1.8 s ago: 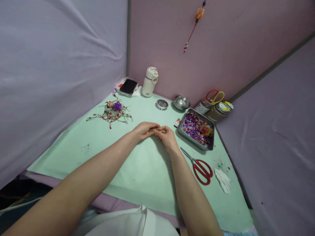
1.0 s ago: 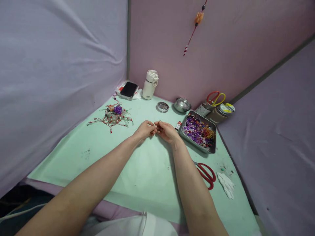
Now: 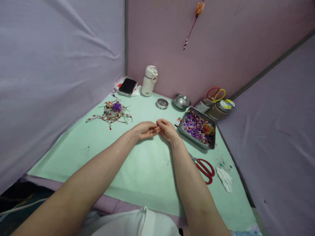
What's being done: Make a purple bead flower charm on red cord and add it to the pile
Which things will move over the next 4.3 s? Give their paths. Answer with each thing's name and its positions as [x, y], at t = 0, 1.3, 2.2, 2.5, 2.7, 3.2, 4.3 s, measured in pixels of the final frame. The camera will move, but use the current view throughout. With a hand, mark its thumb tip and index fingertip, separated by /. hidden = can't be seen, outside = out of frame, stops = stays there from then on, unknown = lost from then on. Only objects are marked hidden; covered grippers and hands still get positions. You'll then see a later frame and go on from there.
red-handled scissors: [202, 167] [203, 159] [171, 133] [168, 127] [168, 128] [173, 137] [177, 149]
clear beading thread: [158, 127] [156, 120] [152, 118] [155, 120] [155, 121] [157, 120] [166, 118]
left hand: [158, 126]/[157, 125] [156, 120]/[155, 120] [151, 118]/[150, 118] [154, 119]/[154, 121] [154, 119]/[154, 122] [157, 120]/[156, 121] [167, 117]/[165, 119]
right hand: [157, 121]/[158, 123] [190, 152]/[187, 150] [167, 137]/[170, 136] [165, 131]/[168, 132] [164, 129]/[168, 132] [172, 140]/[177, 139] [176, 145]/[171, 143]

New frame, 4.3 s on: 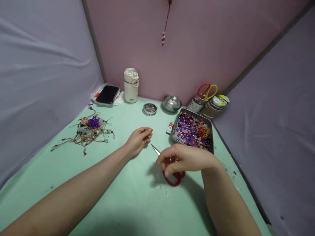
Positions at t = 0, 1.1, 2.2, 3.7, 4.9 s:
clear beading thread: [153, 130] [160, 142] [162, 146] [161, 140] [161, 142]
left hand: [154, 129]/[152, 131] [161, 141]/[160, 144] [163, 145]/[161, 148] [159, 140]/[160, 143] [159, 141]/[160, 143]
right hand: [164, 171]/[158, 168] [172, 136]/[171, 138] [186, 124]/[182, 126] [165, 142]/[166, 141] [164, 143]/[166, 143]

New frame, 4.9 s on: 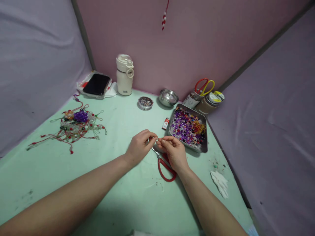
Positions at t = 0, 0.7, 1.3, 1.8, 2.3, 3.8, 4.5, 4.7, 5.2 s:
small bead: hidden hidden hidden hidden hidden [171, 133] [161, 140] stops
right hand: [162, 140]/[163, 139] [161, 141]/[162, 140] [165, 142]/[163, 144] [163, 143]/[162, 146] [168, 140]/[166, 141] [174, 134]/[174, 133] [163, 140]/[164, 138] stops

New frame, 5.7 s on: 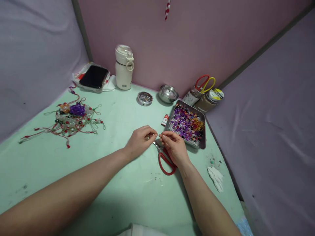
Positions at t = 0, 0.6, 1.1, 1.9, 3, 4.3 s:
right hand: [162, 136]/[164, 133] [162, 136]/[164, 133] [162, 136]/[163, 134] [162, 137]/[159, 137] [185, 120]/[183, 122] [165, 138]/[166, 137]

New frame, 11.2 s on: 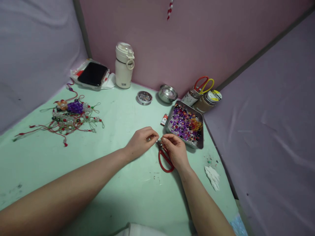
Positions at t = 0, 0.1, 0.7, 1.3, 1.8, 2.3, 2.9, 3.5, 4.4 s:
small bead: hidden hidden hidden hidden hidden hidden [181, 129] [167, 136] [164, 137]
right hand: [163, 138]/[164, 137] [163, 138]/[163, 137] [166, 139]/[163, 140] [164, 139]/[162, 142] [188, 128]/[186, 130] [178, 129]/[177, 132] [183, 130]/[182, 130] [168, 137]/[167, 137] [166, 138]/[167, 136]

